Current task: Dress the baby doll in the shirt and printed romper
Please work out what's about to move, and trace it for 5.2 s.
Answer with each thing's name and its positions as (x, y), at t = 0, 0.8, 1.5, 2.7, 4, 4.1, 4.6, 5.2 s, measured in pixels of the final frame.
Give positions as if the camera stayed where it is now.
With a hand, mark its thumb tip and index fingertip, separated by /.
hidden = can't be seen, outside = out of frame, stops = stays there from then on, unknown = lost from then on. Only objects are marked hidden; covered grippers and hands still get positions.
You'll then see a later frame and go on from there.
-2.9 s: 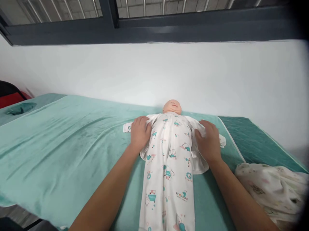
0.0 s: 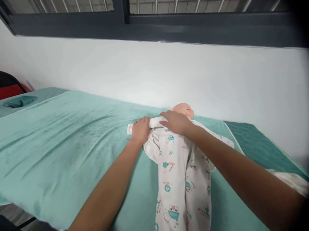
baby doll: (181, 141) (177, 139) (169, 129) (158, 133) (159, 134) (158, 135) (160, 135) (169, 137)
teal-printed white baby shirt: (153, 142) (205, 143) (205, 146) (204, 146) (207, 149) (206, 150) (206, 151) (207, 154)
left hand: (148, 126)/(150, 121) (200, 125)/(202, 123) (196, 132)/(197, 131) (187, 119)/(188, 118) (187, 122)/(189, 121) (187, 122)/(189, 121) (191, 128)/(192, 125) (183, 125)/(182, 120)
right hand: (162, 121)/(161, 117) (210, 130)/(207, 123) (212, 130)/(209, 129) (221, 129)/(219, 126) (218, 141)/(210, 128) (218, 142)/(209, 128) (222, 141)/(209, 127) (219, 139)/(210, 129)

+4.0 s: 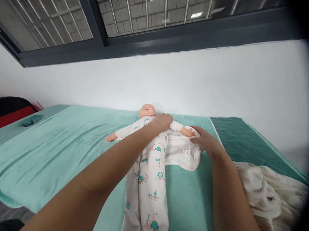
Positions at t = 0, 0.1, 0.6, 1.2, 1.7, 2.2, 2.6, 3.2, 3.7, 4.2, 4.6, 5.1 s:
baby doll: (148, 138) (148, 138) (150, 138) (155, 140) (159, 140) (159, 136) (158, 136) (158, 136) (158, 136) (156, 133) (152, 136) (149, 139)
teal-printed white baby pants: (147, 175) (147, 175) (147, 175) (147, 175) (139, 168) (143, 173) (142, 179) (144, 186) (147, 191) (146, 175) (146, 175) (147, 180)
teal-printed white baby shirt: (182, 149) (182, 149) (184, 151) (186, 153) (185, 155) stops
left hand: (166, 124)/(169, 123) (165, 125)/(169, 123) (170, 130)/(172, 127) (154, 129)/(156, 124) (140, 127)/(142, 124) (150, 134)/(146, 130) (149, 136)/(143, 144) (137, 138)/(135, 149) (132, 155)/(133, 157) (138, 141)/(137, 145) (136, 146)/(136, 149) (137, 166)/(134, 158)
right hand: (192, 140)/(188, 128) (193, 141)/(188, 128) (198, 140)/(188, 127) (196, 138)/(189, 129) (189, 135)/(189, 126) (154, 135)/(157, 126) (147, 145)/(152, 135) (177, 140)/(172, 152) (162, 170)/(164, 160) (163, 151)/(166, 152) (161, 151)/(166, 151) (161, 159)/(166, 162)

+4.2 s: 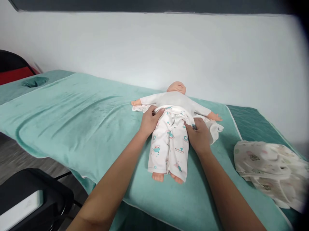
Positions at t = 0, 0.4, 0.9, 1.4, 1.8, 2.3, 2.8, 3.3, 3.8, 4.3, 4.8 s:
teal-printed white baby pants: (170, 140) (168, 140) (168, 143) (169, 141) (168, 140) (168, 143) (169, 140) (170, 137) (170, 142) (168, 147) (164, 174)
left hand: (163, 109)/(158, 115) (159, 115)/(157, 118) (161, 131)/(157, 125) (163, 125)/(160, 118) (163, 128)/(161, 128) (164, 143)/(159, 137) (164, 137)/(162, 129) (166, 134)/(162, 131) (162, 145)/(159, 144) (159, 149)/(158, 146) (158, 191)/(153, 185)
right hand: (185, 123)/(186, 124) (184, 122)/(186, 124) (185, 128)/(188, 132) (177, 141)/(179, 134) (179, 133)/(182, 134) (183, 141)/(183, 141) (182, 143)/(183, 143) (182, 136)/(183, 137) (183, 147)/(183, 147) (171, 169)/(177, 157) (177, 199)/(181, 185)

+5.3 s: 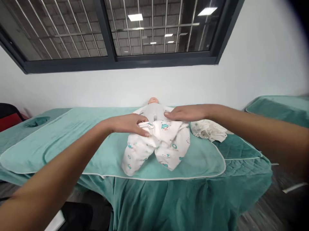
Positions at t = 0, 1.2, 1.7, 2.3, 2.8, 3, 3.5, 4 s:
baby doll: (154, 112) (154, 112) (154, 112) (154, 112) (153, 112) (153, 111) (124, 109) (116, 114)
teal-printed white baby pants: (156, 140) (155, 120) (146, 117) (137, 137) (143, 147) stops
left hand: (148, 135)/(146, 132) (139, 91)/(132, 98) (154, 116)/(150, 108) (138, 120)/(133, 118) (151, 113)/(151, 118) (149, 109)/(153, 113) (119, 109)/(123, 114) (110, 117)/(112, 122)
right hand: (167, 124)/(175, 128) (164, 87)/(171, 95) (144, 77)/(148, 80) (146, 153)/(151, 155) (154, 105)/(162, 100) (151, 102)/(154, 104) (127, 102)/(130, 105) (124, 107)/(128, 106)

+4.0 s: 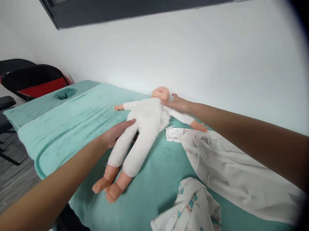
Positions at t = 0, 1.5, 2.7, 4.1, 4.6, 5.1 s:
teal-printed white baby pants: (189, 209) hidden outside hidden outside outside
teal-printed white baby shirt: (234, 170) hidden outside hidden outside outside

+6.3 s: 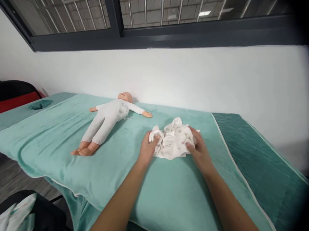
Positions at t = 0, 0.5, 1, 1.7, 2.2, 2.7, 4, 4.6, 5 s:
cream baby wrap shirt: (169, 141) (166, 141) (170, 142) (169, 141) (169, 142) (169, 142) (154, 139) (173, 139) (168, 142)
crumpled cream printed garment: (183, 137) (206, 138) (207, 142) (220, 151) (255, 175) (260, 180) outside stops
left hand: (160, 137)/(159, 136) (149, 134)/(149, 135) (149, 134)/(150, 137) (150, 134)/(150, 137) (149, 134)/(150, 136) (150, 134)/(151, 136) (161, 103)/(169, 102) (117, 113)/(132, 97) (123, 114)/(129, 106)
right hand: (185, 143)/(188, 130) (206, 139)/(208, 133) (208, 141)/(216, 134) (220, 151)/(237, 148) (244, 179)/(255, 169) (243, 181)/(279, 171) (180, 107)/(171, 106) (214, 126)/(212, 124) (221, 127)/(219, 139)

